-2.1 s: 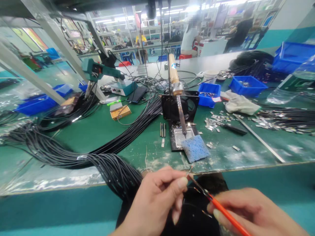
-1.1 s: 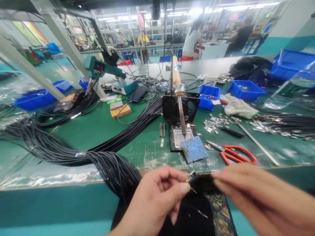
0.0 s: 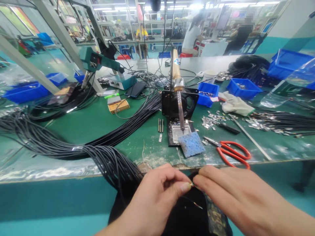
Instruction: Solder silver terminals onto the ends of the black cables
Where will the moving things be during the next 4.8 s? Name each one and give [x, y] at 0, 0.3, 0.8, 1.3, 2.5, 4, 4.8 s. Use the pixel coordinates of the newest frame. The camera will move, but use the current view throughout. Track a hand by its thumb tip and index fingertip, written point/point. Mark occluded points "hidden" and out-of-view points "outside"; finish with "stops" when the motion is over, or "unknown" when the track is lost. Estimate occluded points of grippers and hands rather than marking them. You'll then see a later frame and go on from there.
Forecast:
left hand: [190, 181]/[193, 190] [191, 180]/[192, 190] [188, 180]/[188, 185] [188, 183]/[191, 192] [189, 185]/[191, 192] [191, 181]/[191, 188] [196, 181]/[194, 189]
right hand: [229, 198]/[206, 196] [223, 194]/[207, 196] [210, 184]/[192, 185] [221, 198]/[198, 194] [204, 189]/[192, 186] [194, 178]/[198, 193] [194, 179]/[197, 196]

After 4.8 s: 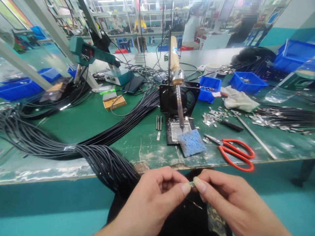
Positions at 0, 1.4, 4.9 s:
black cable: [188, 185] [187, 189] [179, 140]
small silver terminal: [192, 184] [190, 188] [182, 139]
left hand: [195, 185]/[193, 193] [192, 189]/[190, 199] [182, 137]/[181, 145]
right hand: [194, 182]/[197, 200] [222, 208]/[196, 199] [190, 147]/[189, 145]

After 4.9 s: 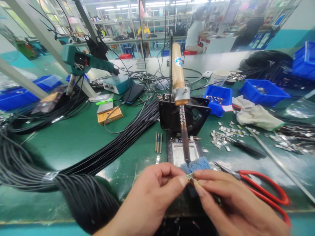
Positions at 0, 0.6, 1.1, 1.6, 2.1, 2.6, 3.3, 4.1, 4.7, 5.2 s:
black cable: [187, 178] [186, 175] [187, 172] [186, 170] [187, 169] [187, 168] [186, 168] [187, 167] [189, 192] hidden
small silver terminal: [190, 176] [190, 174] [190, 170] [190, 169] [190, 167] [191, 166] [190, 166] [191, 165] [194, 189] [227, 189]
left hand: [191, 175]/[190, 187] [190, 172]/[189, 184] [190, 169]/[188, 182] [190, 168]/[188, 179] [190, 166]/[189, 179] [190, 166]/[189, 179] [189, 168]/[188, 181] [190, 167]/[189, 180] [195, 192]/[192, 203] outside
right hand: [202, 190]/[201, 190] [200, 189]/[200, 190] [199, 183]/[198, 184] [198, 183]/[196, 182] [197, 181]/[196, 180] [199, 182]/[196, 181] [198, 181]/[196, 181] [200, 182]/[199, 182] [208, 209]/[208, 213] [245, 203]/[244, 202]

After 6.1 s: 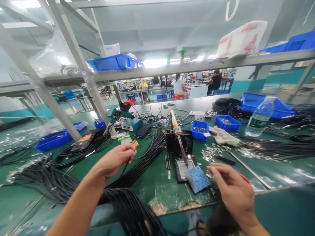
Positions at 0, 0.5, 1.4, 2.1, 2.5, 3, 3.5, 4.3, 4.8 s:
blue sponge: [197, 179] [197, 179] [197, 179] [197, 179] [200, 179] [218, 171] [221, 172] stops
black cable: [126, 164] [148, 179] [213, 224] [211, 222] [198, 211] [193, 196] [184, 188] [191, 179] [191, 174]
small silver terminal: [208, 167] [214, 171] [218, 218] [215, 218] [204, 209] [199, 194] [200, 189] [196, 178] [194, 174]
right hand: [213, 170]/[213, 168] [219, 171]/[217, 166] [217, 208]/[226, 229] [213, 207]/[227, 235] [205, 170]/[210, 175] [226, 168]/[230, 171] [209, 195]/[208, 194] [203, 187]/[202, 185] [202, 184]/[200, 181]

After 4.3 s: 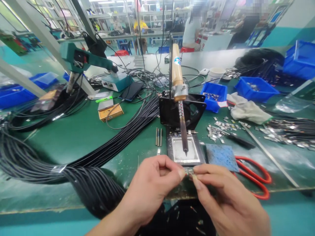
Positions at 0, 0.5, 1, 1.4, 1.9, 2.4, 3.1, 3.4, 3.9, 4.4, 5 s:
black cable: [184, 172] [184, 165] [183, 161] [184, 159] stops
small silver terminal: [190, 172] [189, 165] [188, 160] [189, 158] stops
left hand: [189, 169]/[182, 177] [188, 162]/[182, 169] [187, 157]/[181, 165] [187, 154]/[180, 163] [185, 155]/[180, 164] stops
right hand: [199, 183]/[198, 183] [197, 178]/[196, 177] [196, 174]/[195, 172] [196, 172]/[196, 171] [195, 170]/[194, 170] [195, 168]/[194, 168] [196, 165]/[196, 167] [192, 155]/[194, 163] [190, 154]/[195, 160] stops

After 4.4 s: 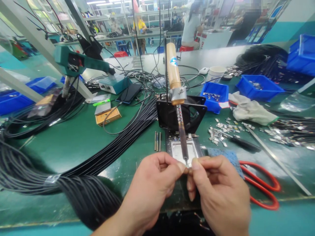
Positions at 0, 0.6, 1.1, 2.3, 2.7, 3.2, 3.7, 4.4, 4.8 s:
black cable: [185, 167] [185, 167] [185, 167] [184, 166] [183, 170] [188, 201] [193, 224] [185, 185] [183, 176]
small silver terminal: [189, 165] [189, 166] [189, 166] [188, 166] [188, 168] [195, 198] [202, 216] [194, 184] [189, 176]
left hand: [185, 163]/[180, 173] [185, 163]/[180, 172] [184, 163]/[181, 173] [185, 164]/[182, 173] [187, 169]/[184, 178] [195, 204]/[188, 202] [192, 225]/[209, 230] [187, 186]/[189, 191] [188, 177]/[190, 179]
right hand: [192, 163]/[197, 169] [193, 163]/[198, 169] [192, 162]/[196, 169] [192, 161]/[196, 170] [191, 165]/[195, 174] [201, 188]/[206, 206] [205, 204]/[206, 218] [199, 181]/[205, 196] [194, 174]/[198, 188]

